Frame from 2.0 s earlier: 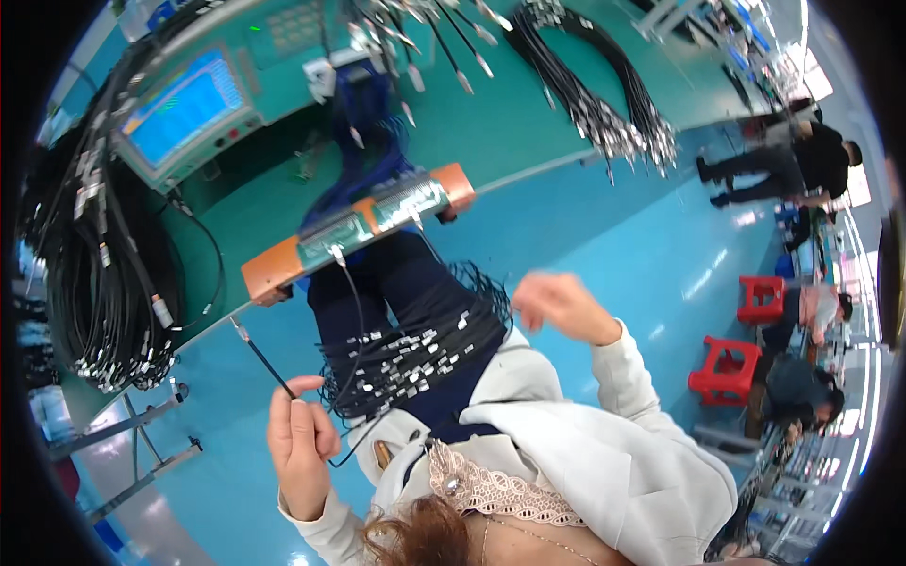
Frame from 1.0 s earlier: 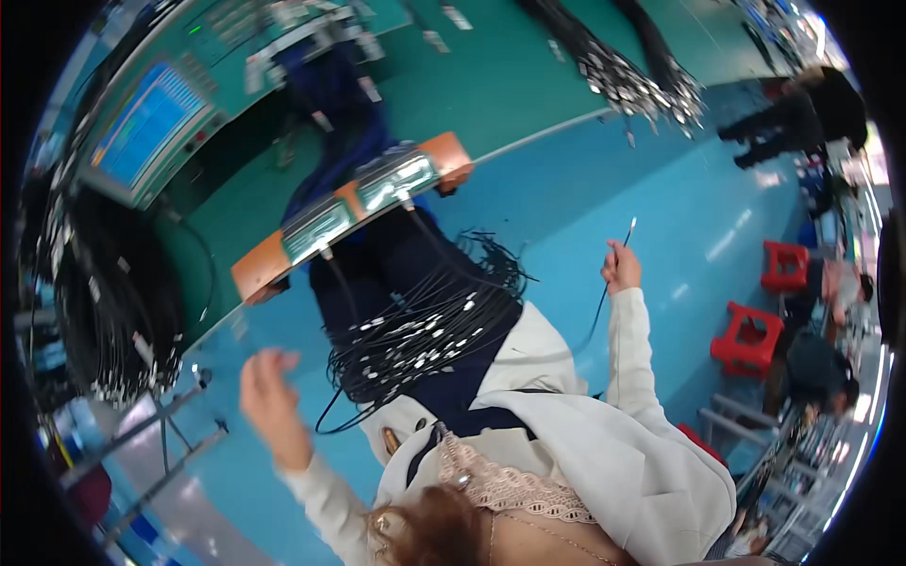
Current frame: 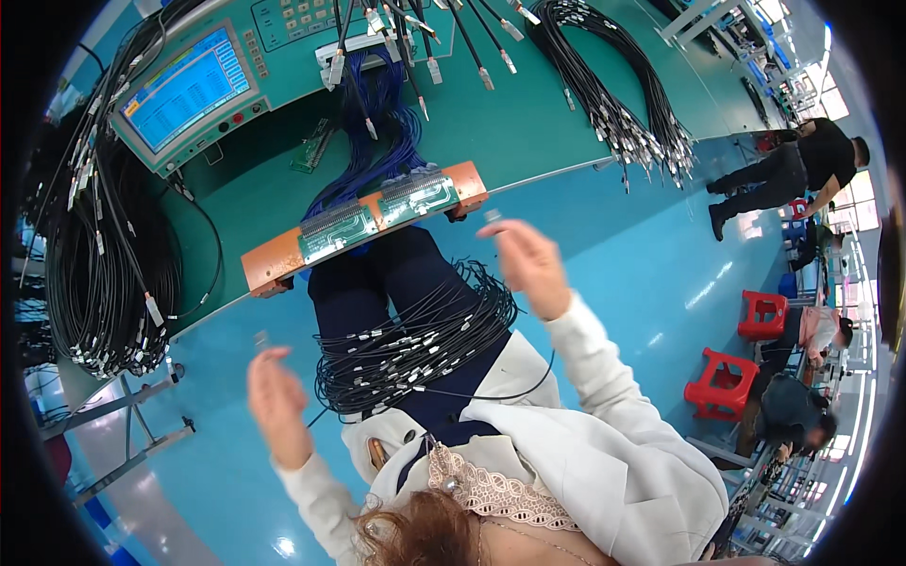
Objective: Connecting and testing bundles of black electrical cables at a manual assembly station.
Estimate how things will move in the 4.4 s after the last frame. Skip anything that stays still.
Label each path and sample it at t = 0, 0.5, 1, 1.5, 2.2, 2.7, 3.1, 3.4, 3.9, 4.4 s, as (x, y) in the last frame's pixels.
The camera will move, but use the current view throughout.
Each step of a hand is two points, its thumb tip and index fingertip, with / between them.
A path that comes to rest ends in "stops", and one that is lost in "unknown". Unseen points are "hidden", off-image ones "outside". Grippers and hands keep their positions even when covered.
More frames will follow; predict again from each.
black cable with metal connectors: (446, 393) (444, 391) (423, 385) (420, 385) (425, 382) (455, 392) (352, 330) stops
black cable with metal connectors: hidden hidden hidden hidden hidden hidden hidden (81, 319) (70, 321) (194, 399)
left hand: (270, 364)/(280, 356) (360, 288)/(378, 294) (357, 275)/(376, 280) (349, 268)/(367, 273) (350, 262)/(367, 266) (341, 275)/(349, 271) (125, 397)/(123, 394) (77, 356)/(73, 350) (61, 365)/(56, 356) (204, 423)/(180, 418)
right hand: (510, 233)/(493, 230) (433, 231)/(424, 247) (436, 226)/(426, 240) (434, 226)/(424, 241) (434, 226)/(423, 240) (447, 221)/(438, 231) (401, 315)/(400, 327) (380, 341)/(383, 349) (376, 344)/(378, 353) (188, 281)/(185, 301)

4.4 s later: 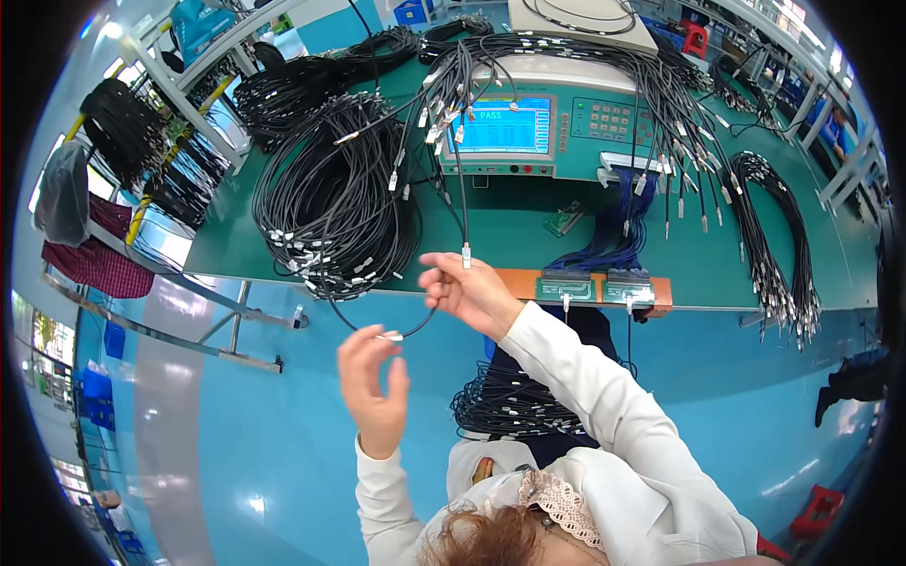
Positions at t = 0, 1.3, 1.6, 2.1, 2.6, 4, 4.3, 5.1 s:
black cable with metal connectors: (566, 317) (566, 317) (570, 413) hidden hidden hidden hidden hidden
black cable with metal connectors: (396, 337) (591, 450) (591, 453) (575, 420) (562, 438) (561, 426) (562, 426) (569, 416)
left hand: (399, 357)/(387, 339) (405, 368)/(418, 365) (550, 361)/(538, 368) (281, 383)/(291, 378) (522, 336)/(535, 329) (561, 318)/(570, 323) stops
right hand: (444, 256)/(428, 268) (716, 349)/(704, 348) (613, 334)/(609, 344) (765, 367)/(755, 360) (623, 321)/(607, 331) (629, 313)/(613, 326) stops

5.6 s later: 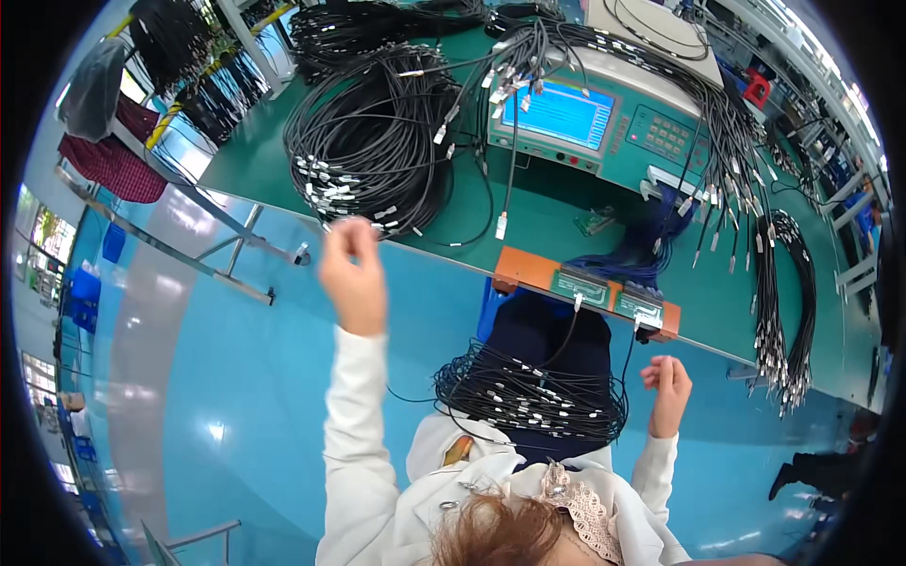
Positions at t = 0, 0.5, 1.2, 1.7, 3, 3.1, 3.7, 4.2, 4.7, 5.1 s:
black cable with metal connectors: hidden (328, 152) (295, 122) (387, 316) (480, 389) (483, 389) (534, 431) (521, 433) (565, 428) (539, 418)
left hand: (372, 226)/(370, 226) (295, 167)/(287, 176) (261, 166)/(272, 165) (315, 313)/(328, 323) (312, 230)/(323, 227) (310, 228)/(322, 223) (415, 323)/(431, 322) (437, 374)/(446, 363) (282, 320)/(284, 306) (550, 323)/(559, 334)
right hand: (664, 357)/(650, 362) (564, 371)/(554, 378) (494, 362)/(487, 373) (407, 227)/(392, 242) (603, 432)/(585, 440) (622, 430)/(600, 428) (687, 376)/(673, 373) (672, 408)/(675, 408) (733, 399)/(721, 389) (627, 333)/(611, 340)

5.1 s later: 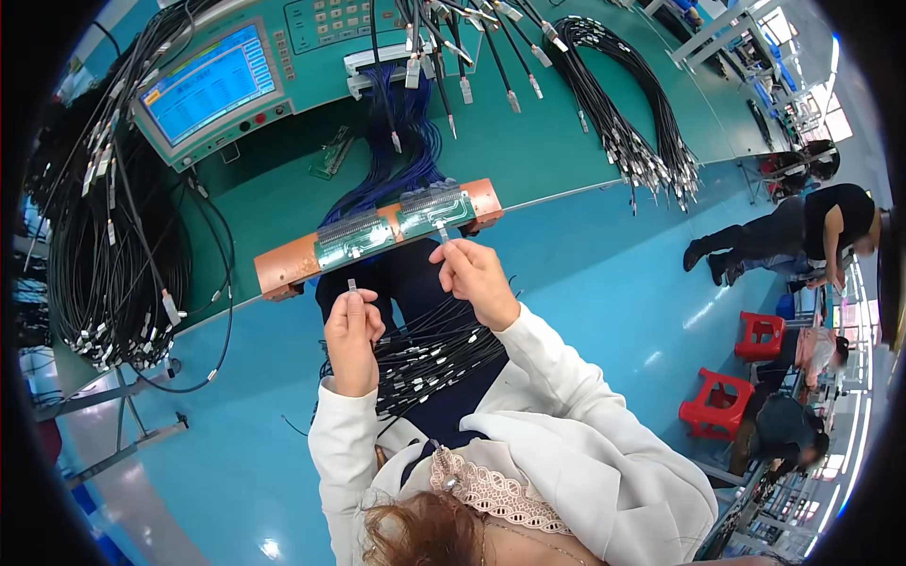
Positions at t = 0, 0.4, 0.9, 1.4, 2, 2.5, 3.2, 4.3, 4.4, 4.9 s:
black cable with metal connectors: (403, 413) (430, 382) (416, 386) (415, 385) (421, 372) (423, 381) (478, 305) (416, 368) (415, 379) hidden
black cable with metal connectors: (212, 375) (212, 375) (212, 375) (212, 375) (212, 375) (212, 375) (341, 420) (462, 476) (460, 471) (432, 427)
left hand: (355, 296)/(373, 298) (366, 294)/(383, 299) (368, 276)/(385, 276) (369, 271)/(387, 272) (364, 269)/(381, 270) (350, 283)/(366, 286) (193, 482)/(205, 457) (378, 310)/(385, 317) (376, 329)/(381, 337) (168, 457)/(174, 449)

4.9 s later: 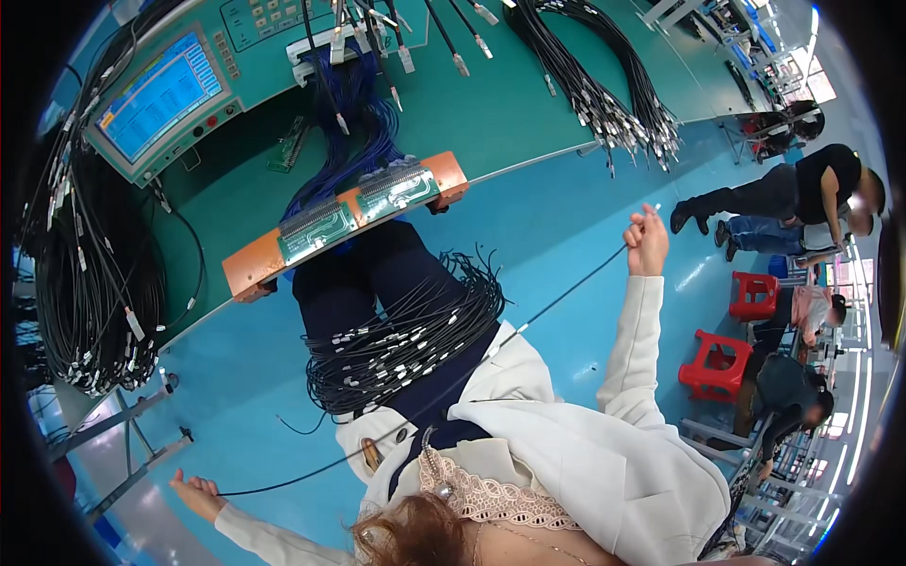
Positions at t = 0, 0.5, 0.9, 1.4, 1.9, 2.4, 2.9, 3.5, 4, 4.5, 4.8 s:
black cable with metal connectors: (418, 416) (403, 400) (405, 372) (396, 371) (399, 368) (408, 370) (331, 326) (331, 326) (331, 326) (331, 326) (402, 352)
black cable with metal connectors: hidden hidden hidden hidden hidden hidden hidden (82, 380) (350, 430) (386, 388) (414, 412)
left hand: (172, 478)/(177, 468) (342, 287)/(361, 291) (345, 277)/(364, 279) (334, 266)/(353, 266) (337, 261)/(353, 261) (335, 255)/(355, 256) (134, 380)/(132, 380) (122, 418)/(112, 413) (153, 432)/(155, 399) (160, 459)/(161, 446) (350, 302)/(349, 295)
right hand: (651, 211)/(642, 204) (422, 228)/(410, 246) (419, 223)/(408, 240) (421, 215)/(412, 233) (421, 217)/(411, 235) (419, 211)/(410, 229) (394, 301)/(394, 316) (292, 302)/(285, 318) (340, 363)/(343, 384) (621, 205)/(606, 201) (416, 237)/(419, 237)

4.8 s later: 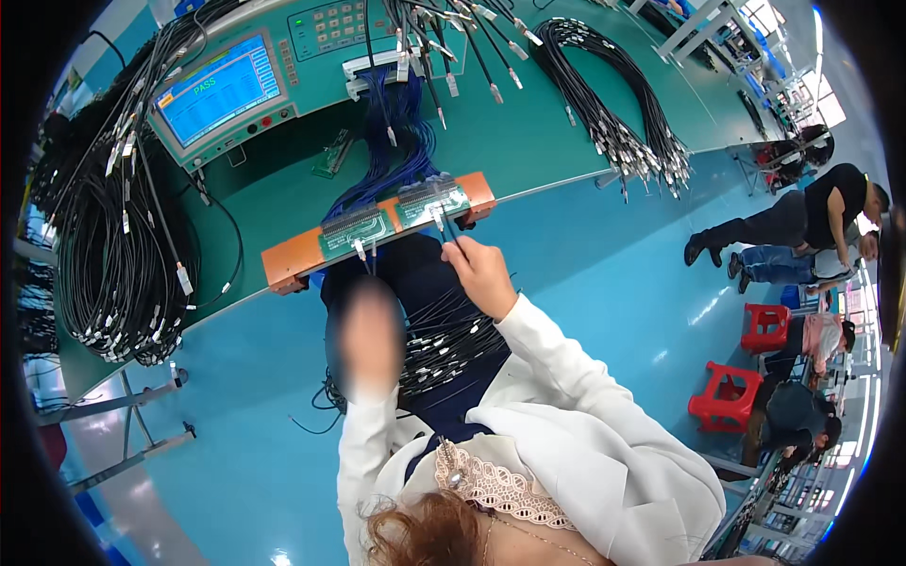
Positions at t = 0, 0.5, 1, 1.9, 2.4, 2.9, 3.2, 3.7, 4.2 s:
black cable with metal connectors: (425, 354) (520, 316) hidden hidden hidden hidden hidden hidden hidden
black cable with metal connectors: (432, 410) (428, 375) (433, 381) (430, 369) (426, 368) (427, 367) (430, 365) (443, 364) (382, 318)
left hand: (381, 301)/(379, 295) (203, 451)/(200, 441) (339, 315)/(350, 320) (366, 278)/(384, 280) (366, 268)/(385, 271) (363, 266)/(380, 270) (368, 261)/(384, 267) (372, 256)/(386, 258) (88, 326)/(83, 319)
right hand: (447, 247)/(449, 248) (638, 243)/(626, 241) (460, 245)/(445, 250) (452, 238)/(444, 249) (451, 232)/(439, 246) (450, 232)/(440, 247) (449, 229)/(439, 244) (450, 222)/(439, 238) (436, 293)/(433, 305)

